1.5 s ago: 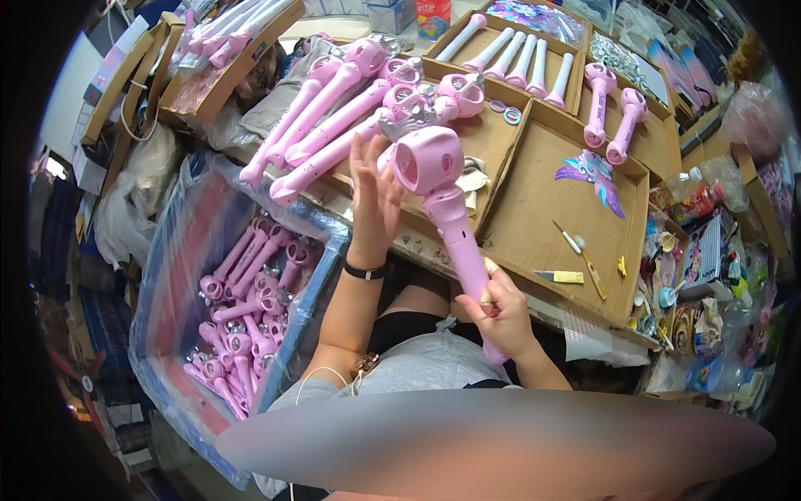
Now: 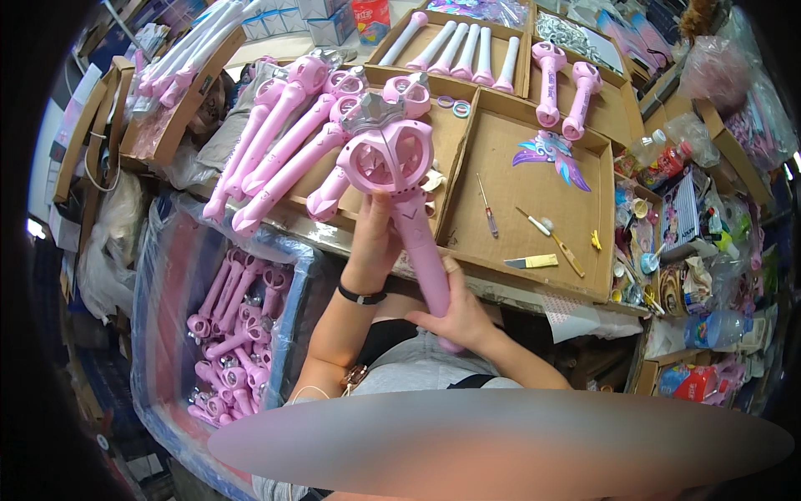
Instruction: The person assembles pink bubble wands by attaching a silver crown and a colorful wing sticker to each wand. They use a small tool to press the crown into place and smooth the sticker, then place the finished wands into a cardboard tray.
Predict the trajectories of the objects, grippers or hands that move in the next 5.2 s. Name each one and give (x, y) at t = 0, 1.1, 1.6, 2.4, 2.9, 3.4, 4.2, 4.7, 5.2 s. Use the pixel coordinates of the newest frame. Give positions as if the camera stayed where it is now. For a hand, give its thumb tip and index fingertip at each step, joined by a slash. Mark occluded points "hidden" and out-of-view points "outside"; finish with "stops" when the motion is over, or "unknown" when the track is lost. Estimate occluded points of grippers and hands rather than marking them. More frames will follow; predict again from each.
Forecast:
pink bubble wand with silver crown: (411, 220) (337, 309) (392, 317) (391, 300) (396, 271) (394, 267) (381, 266) (393, 275) (396, 266)
large purple and blue wing: (564, 162) (560, 150) (510, 265) (480, 237) (525, 263) (503, 251) (518, 221) (515, 170) (498, 228)
left hand: (380, 192)/(404, 173) (274, 296)/(342, 255) (385, 322)/(433, 272) (334, 245)/(407, 236) (363, 220)/(423, 236) (363, 226)/(418, 243) (374, 231)/(389, 220) (346, 223)/(430, 234) (392, 229)/(401, 207)
right hand: (423, 299)/(441, 259) (549, 158)/(563, 153) (530, 244)/(522, 242) (435, 295)/(435, 298) (446, 268)/(441, 270) (437, 255)/(431, 261) (477, 237)/(453, 254) (497, 175)/(468, 202) (428, 247)/(425, 252)

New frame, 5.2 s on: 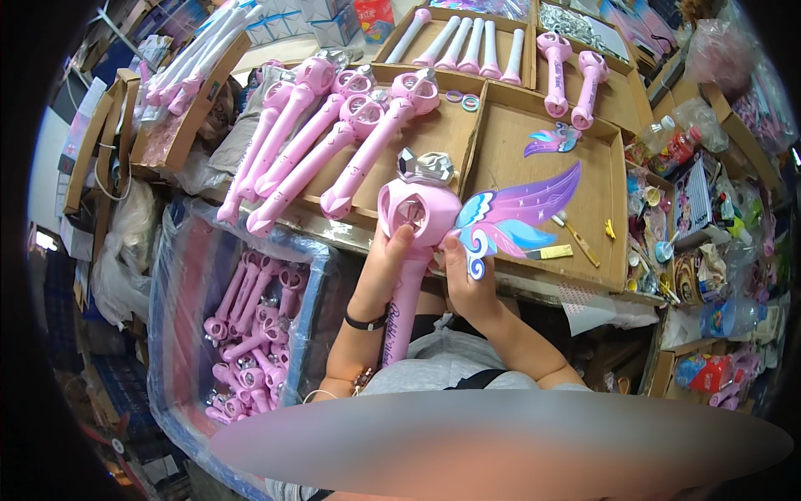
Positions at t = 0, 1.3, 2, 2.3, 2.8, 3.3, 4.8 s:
pink bubble wand with silver crown: (412, 261) (404, 254) (412, 256) (409, 256) (383, 259) (372, 258) (396, 271)
large purple and blue wing: (511, 218) (496, 204) (492, 206) (493, 207) (585, 228) stops
small screwdriver with reddish handle: (502, 203) (502, 203) (502, 203) (502, 203) (502, 203) (518, 217) (470, 259)
left hand: (406, 224)/(414, 202) (382, 209)/(412, 205) (391, 217)/(405, 205) (390, 215)/(420, 218) (340, 219)/(413, 206) (337, 223)/(411, 199) (358, 219)/(425, 230)
right hand: (443, 241)/(440, 245) (445, 231)/(441, 251) (437, 227)/(435, 246) (441, 229)/(439, 252) (530, 184)/(526, 194) (501, 221)/(504, 212) (476, 242)/(471, 263)

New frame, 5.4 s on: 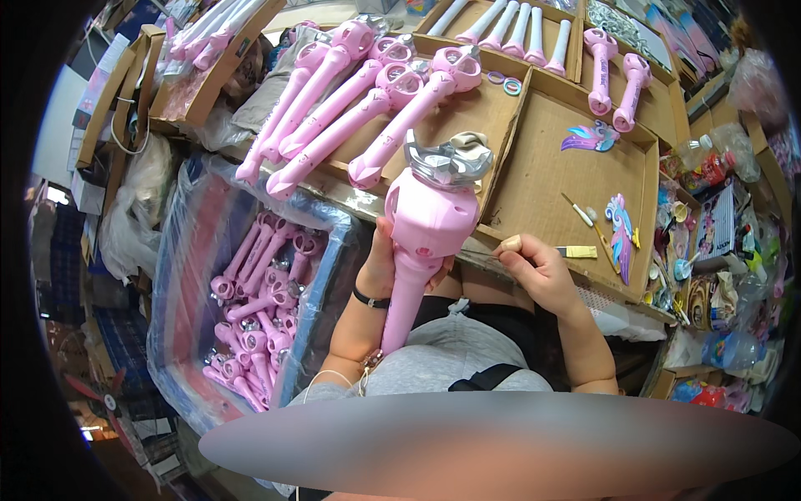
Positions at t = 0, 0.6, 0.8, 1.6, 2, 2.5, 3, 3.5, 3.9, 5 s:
pink bubble wand with silver crown: (416, 259) (416, 248) (421, 247) (442, 264) (426, 255) (410, 241) (419, 245) (428, 255) (430, 268) (434, 270)
small screwdriver with reddish handle: (493, 253) (486, 260) (485, 252) (498, 287) (505, 289) (502, 260) (499, 246) (502, 262) (499, 273) (528, 252)
left hand: (364, 214)/(448, 219) (371, 195)/(451, 206) (378, 194)/(455, 210) (415, 214)/(475, 240) (393, 200)/(458, 218) (369, 185)/(447, 191) (379, 189)/(453, 206) (394, 210)/(459, 232) (396, 224)/(459, 234) (403, 252)/(460, 248)
right hand: (500, 260)/(499, 261) (492, 270)/(498, 256) (490, 261)/(488, 252) (503, 274)/(533, 301) (512, 278)/(517, 305) (504, 264)/(508, 249) (499, 255)/(507, 245) (504, 263)/(502, 277) (506, 263)/(502, 290) (537, 262)/(533, 254)

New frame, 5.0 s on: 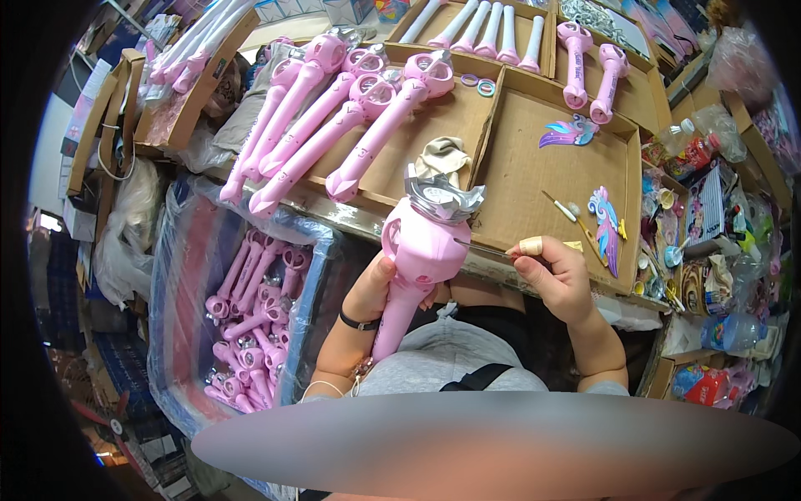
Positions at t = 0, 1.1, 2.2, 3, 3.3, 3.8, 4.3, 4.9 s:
pink bubble wand with silver crown: (413, 278) (377, 259) (379, 264) (405, 267) (410, 276) (407, 243) (424, 248) (426, 250)
large purple and blue wing: (607, 228) (607, 228) (607, 228) (566, 115) (480, 203) (550, 214) (534, 235) (533, 232)
small screwdriver with reddish handle: (508, 253) (597, 166) (601, 166) stops
left hand: (380, 263)/(440, 255) (331, 230)/(396, 234) (337, 231)/(399, 240) (349, 225)/(437, 216) (354, 234)/(444, 233) (359, 195)/(435, 193) (438, 233)/(398, 178) (434, 233)/(402, 178)
right hand: (516, 263)/(512, 255) (605, 182)/(608, 161) (612, 194)/(608, 172) (583, 175)/(588, 170) (458, 253)/(454, 251) (476, 235)/(465, 237) (459, 232)/(454, 232) (458, 238)/(456, 237)

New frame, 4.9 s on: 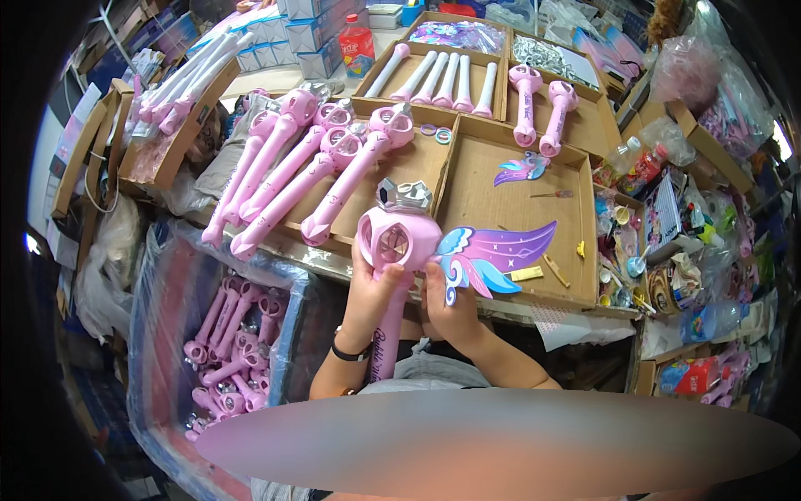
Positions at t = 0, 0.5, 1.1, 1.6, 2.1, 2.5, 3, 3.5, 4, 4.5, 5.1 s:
pink bubble wand with silver crown: (394, 282) (368, 271) (418, 232) (425, 238) (402, 245) (410, 242) (404, 241) (413, 240) (394, 250) (409, 243) (501, 182)
large purple and blue wing: (488, 257) (477, 197) (534, 179) stops
left hand: (399, 264)/(369, 220) (352, 243)/(352, 212) (426, 247)/(418, 214) (439, 264)/(441, 233) (335, 230)/(409, 191) (417, 271)/(433, 223) (345, 216)/(395, 193) (423, 251)/(419, 223) (342, 236)/(402, 197) (419, 258)/(401, 206) (393, 229)/(394, 198)
right hand: (423, 270)/(421, 270) (443, 245)/(435, 261) (418, 343)/(407, 315) (421, 346)/(412, 319) (420, 346)/(416, 318) (424, 347)/(416, 325) (407, 344)/(407, 313) (406, 336)/(416, 309) (406, 342)/(415, 313) (407, 339)/(416, 311) (487, 289)/(495, 253)

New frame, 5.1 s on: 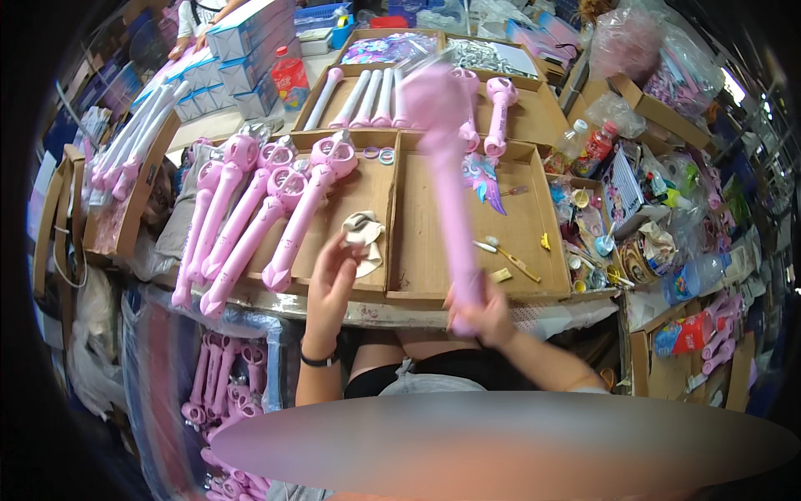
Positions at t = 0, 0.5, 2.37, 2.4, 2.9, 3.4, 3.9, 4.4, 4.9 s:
pink bubble wand with silver crown: (449, 194) (529, 126) (528, 135) (525, 131) (522, 123) stops
pink bubble wand with silver crown: (304, 210) (304, 210) (313, 191) (311, 193) (304, 211) (404, 260) (388, 287) (377, 294) (346, 306)
left hand: (350, 264)/(346, 232) (329, 332)/(330, 316) (303, 259)/(297, 239) (302, 261)/(295, 240) (313, 259)/(286, 229) (374, 313)/(348, 273) (398, 303)/(364, 245) (302, 283)/(344, 225) (278, 309)/(325, 248)
right hand: (456, 304)/(457, 265) (513, 132)/(517, 136) (507, 78)/(510, 71) (500, 79)/(502, 70) (445, 213)/(440, 206) (392, 300)/(398, 277) (390, 336)/(389, 289) (390, 346)/(378, 311) (389, 345)/(384, 323)

